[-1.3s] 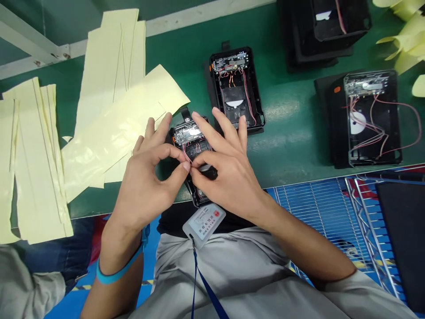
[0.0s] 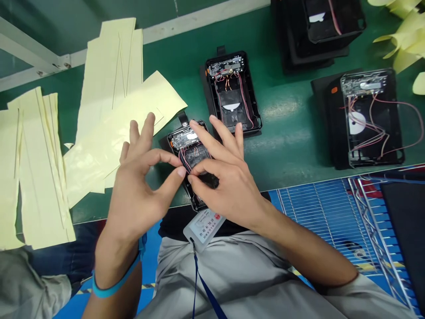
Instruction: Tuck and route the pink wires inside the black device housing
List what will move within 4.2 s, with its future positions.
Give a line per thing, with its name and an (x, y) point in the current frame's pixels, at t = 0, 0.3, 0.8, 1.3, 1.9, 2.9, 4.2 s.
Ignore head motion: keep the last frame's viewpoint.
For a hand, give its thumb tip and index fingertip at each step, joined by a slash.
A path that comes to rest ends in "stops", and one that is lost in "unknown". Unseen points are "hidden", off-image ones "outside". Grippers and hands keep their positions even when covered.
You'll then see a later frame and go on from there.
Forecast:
left hand: (183, 166)/(181, 166) (186, 170)/(185, 172) (184, 174)/(185, 175) (179, 168)/(183, 168) (177, 160)/(181, 160) (191, 172)/(191, 167) (186, 160)/(188, 159)
right hand: (197, 171)/(196, 183) (196, 170)/(195, 182) (195, 171)/(197, 184) (199, 173)/(197, 185) (202, 180)/(203, 191) (198, 171)/(196, 180) (205, 176)/(198, 179)

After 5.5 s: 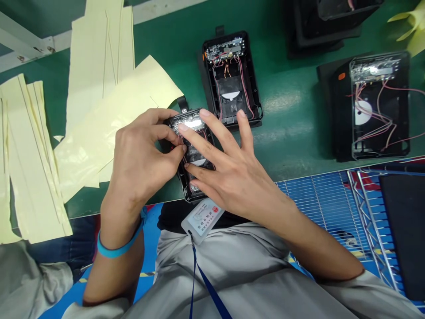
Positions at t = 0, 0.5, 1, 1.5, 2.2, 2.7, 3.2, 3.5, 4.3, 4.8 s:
left hand: (181, 142)/(181, 148) (180, 137)/(181, 141) (173, 139)/(185, 131) (178, 138)/(184, 119) (176, 135)/(183, 117) (173, 138)/(181, 125) (176, 137)/(177, 139) (179, 147)/(179, 124) (182, 169)/(168, 128) (181, 169)/(169, 129)
right hand: (196, 177)/(188, 169) (197, 177)/(190, 175) (197, 175)/(195, 186) (198, 163)/(183, 164) (195, 170)/(186, 162) (196, 167)/(185, 161) (200, 156)/(181, 154) (200, 161)/(178, 154) (204, 165)/(191, 159) (197, 156)/(184, 153)

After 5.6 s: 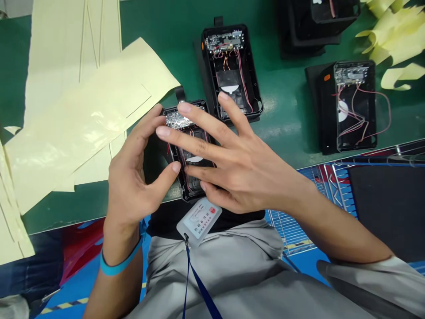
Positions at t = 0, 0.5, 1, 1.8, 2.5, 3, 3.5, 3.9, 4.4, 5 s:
left hand: (183, 164)/(171, 115) (182, 163)/(174, 117) (181, 162)/(172, 115) (186, 169)/(182, 121) (194, 175)/(177, 123) unknown
right hand: (204, 178)/(189, 178) (204, 186)/(194, 185) (203, 188)/(198, 188) (201, 198)/(207, 195) (214, 201)/(207, 193) (216, 204)/(206, 195) (213, 198)/(206, 197) (210, 200)/(216, 185) (212, 198)/(209, 197) (210, 198)/(211, 184)

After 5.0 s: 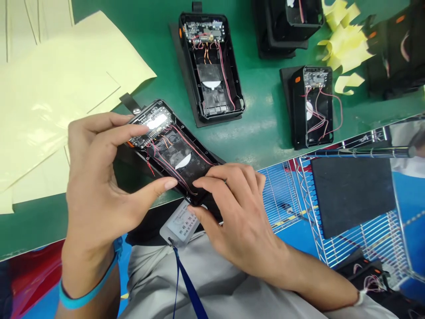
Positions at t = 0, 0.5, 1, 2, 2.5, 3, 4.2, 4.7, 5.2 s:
black device housing with circuit board and pink wires: (175, 153) (174, 153) (176, 153) (170, 153) (171, 153) (170, 151) (175, 156) (175, 158) (167, 168)
right hand: (195, 201)/(196, 187) (198, 199)/(193, 197) (194, 201)/(192, 192) (169, 228)/(170, 176) (178, 217)/(197, 170) (173, 174)/(175, 149) (189, 171)/(170, 164) (197, 173)/(172, 172) (178, 226)/(169, 202)

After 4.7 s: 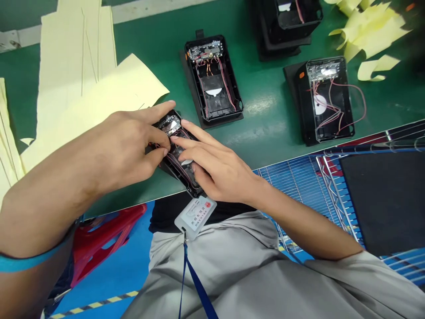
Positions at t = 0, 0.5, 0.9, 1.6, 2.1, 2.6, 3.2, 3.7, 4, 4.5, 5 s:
black device housing with circuit board and pink wires: (182, 154) (176, 161) (174, 164) (168, 168) (174, 164) stops
left hand: (165, 150)/(166, 151) (161, 146)/(168, 143) (159, 157)/(157, 130) (145, 170)/(138, 145) (153, 146)/(162, 146) (154, 144)/(160, 146) (151, 146)/(159, 148) (149, 143)/(157, 148) (151, 143)/(161, 147) (148, 139)/(156, 144) (150, 147)/(154, 151)
right hand: (200, 166)/(178, 164) (184, 208)/(177, 189) (185, 206)/(174, 190) (180, 157)/(173, 154) (164, 151)/(161, 154) (159, 150)/(158, 150) (164, 146)/(161, 150) (162, 146)/(163, 147) (162, 146)/(164, 148) (167, 148)/(163, 151) (161, 149)/(163, 152)

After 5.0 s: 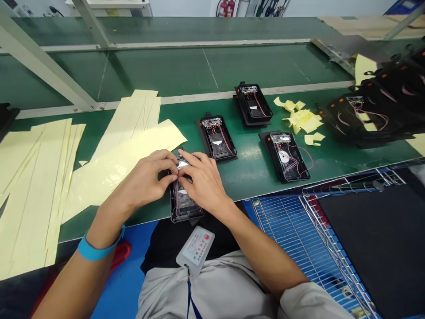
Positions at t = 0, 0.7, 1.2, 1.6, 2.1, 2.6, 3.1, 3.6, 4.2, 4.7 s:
right hand: (180, 175)/(179, 178) (177, 174)/(177, 179) (177, 173)/(177, 175) (178, 173)/(178, 177) (179, 177)/(178, 178) (180, 177)/(180, 173) (184, 177)/(180, 178) (179, 176)/(178, 179) (177, 179)/(175, 174) (172, 175)/(171, 175)

